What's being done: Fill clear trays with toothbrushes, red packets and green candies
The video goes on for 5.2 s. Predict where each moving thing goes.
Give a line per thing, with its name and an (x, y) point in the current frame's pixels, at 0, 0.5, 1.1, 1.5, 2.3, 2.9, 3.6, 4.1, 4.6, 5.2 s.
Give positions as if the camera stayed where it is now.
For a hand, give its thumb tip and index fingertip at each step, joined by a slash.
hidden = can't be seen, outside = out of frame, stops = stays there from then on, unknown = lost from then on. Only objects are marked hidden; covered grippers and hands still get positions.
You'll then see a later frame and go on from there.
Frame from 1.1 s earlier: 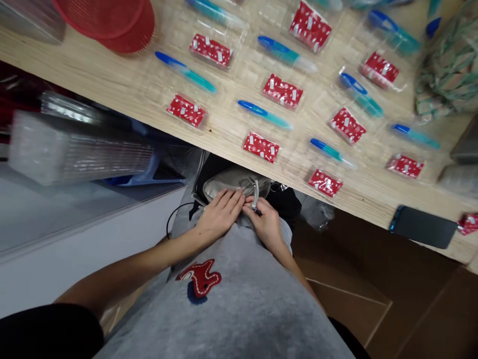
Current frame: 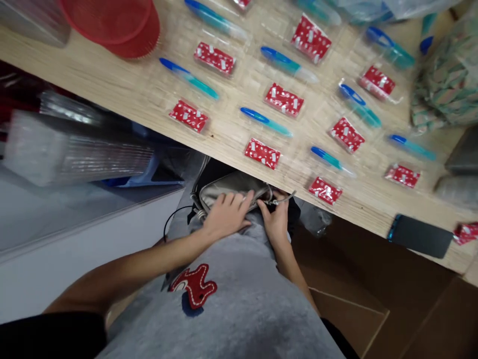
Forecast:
small silver handbag: (233, 194) (223, 193) (224, 199) (215, 190) (189, 193) (200, 188) (173, 186) (167, 165) (162, 147) (170, 194)
left hand: (244, 216)/(248, 198) (226, 223)/(239, 216) (207, 228)/(196, 194) (198, 215)/(193, 193) (188, 203)/(183, 182) (211, 205)/(212, 193) (159, 198)/(165, 183) unknown
right hand: (260, 200)/(265, 193) (256, 205)/(253, 204) (249, 213)/(258, 193) (239, 204)/(239, 202) (214, 196)/(211, 184) (229, 195)/(234, 196) (209, 192)/(213, 172) (254, 193)/(255, 192) unknown

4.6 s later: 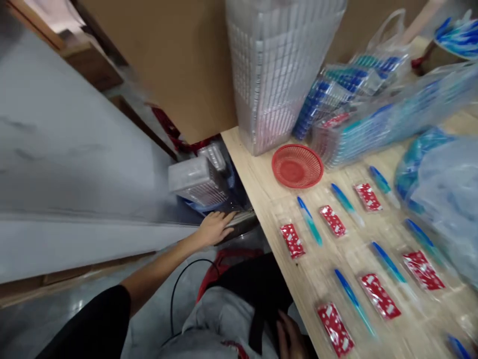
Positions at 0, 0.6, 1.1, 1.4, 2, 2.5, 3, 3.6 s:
small silver handbag: (239, 222) (228, 290) (223, 310) (220, 325) outside (209, 274) (193, 248) (196, 257)
left hand: (231, 228)/(233, 213) (196, 306)/(206, 272) unknown

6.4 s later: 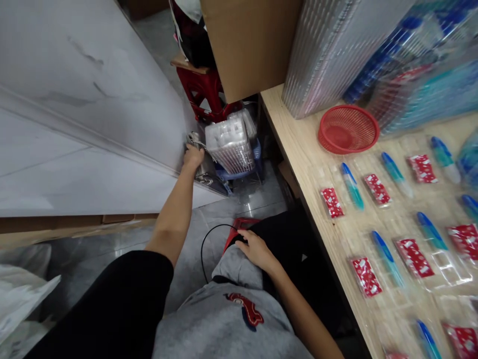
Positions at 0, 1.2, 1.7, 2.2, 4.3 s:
small silver handbag: (205, 168) (203, 165) (204, 162) (204, 160) outside
left hand: (205, 150)/(197, 147) (224, 206)/(224, 203) unknown
right hand: (236, 243)/(233, 232) (251, 235)/(248, 225) (258, 240)/(255, 230) (259, 240)/(256, 229) outside

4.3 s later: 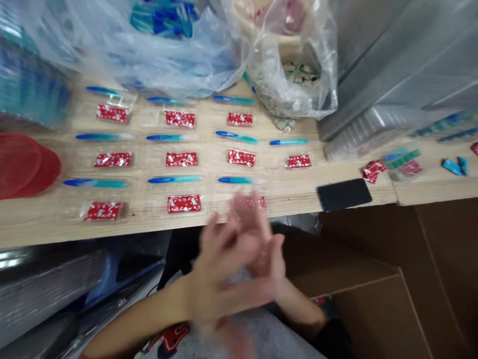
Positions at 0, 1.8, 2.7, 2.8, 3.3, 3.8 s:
bunch of green candies: hidden hidden hidden hidden (317, 58) (314, 68)
left hand: (263, 298)/(285, 273) (280, 88)/(278, 82) unknown
right hand: (279, 228)/(255, 189) (285, 203)/(286, 191) (291, 199)/(291, 187) (306, 184)/(306, 171) (318, 57)/(316, 62) (318, 73)/(319, 72)

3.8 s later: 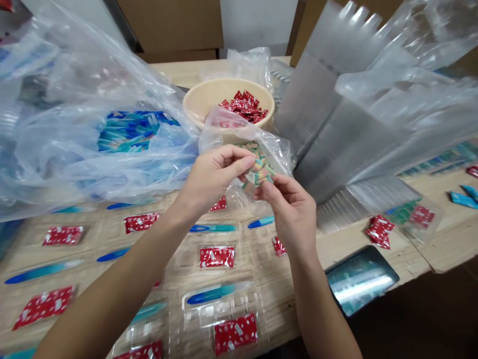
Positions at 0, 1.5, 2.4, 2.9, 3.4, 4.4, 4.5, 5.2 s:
bunch of green candies: (259, 173) (267, 178) (273, 178) (265, 179) (269, 179) outside outside (191, 347)
left hand: (256, 160)/(258, 161) (260, 180)/(262, 179) (248, 196)/(250, 196) (264, 168)/(254, 168) (265, 184)/(268, 181) outside outside outside
right hand: (264, 182)/(266, 176) (270, 188)/(271, 177) (270, 184)/(275, 177) (266, 190)/(272, 180) (268, 187)/(270, 172) outside outside (193, 350)/(193, 344)

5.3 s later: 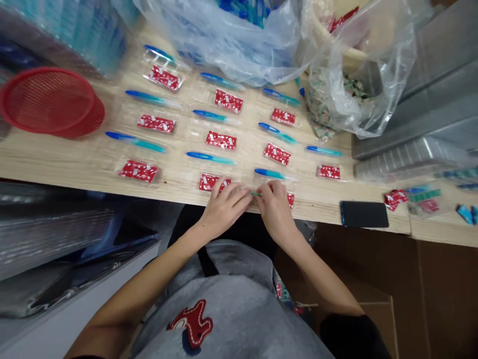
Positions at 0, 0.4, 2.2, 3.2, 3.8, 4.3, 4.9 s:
bunch of green candies: hidden hidden (348, 80) (387, 66) (386, 65) (395, 60) (394, 59)
right hand: (258, 195)/(255, 193) (296, 165)/(292, 163) (343, 85)/(345, 91) (379, 75)/(370, 87) (389, 68)/(382, 72) (422, 55)/(404, 65) (408, 52)/(398, 68)

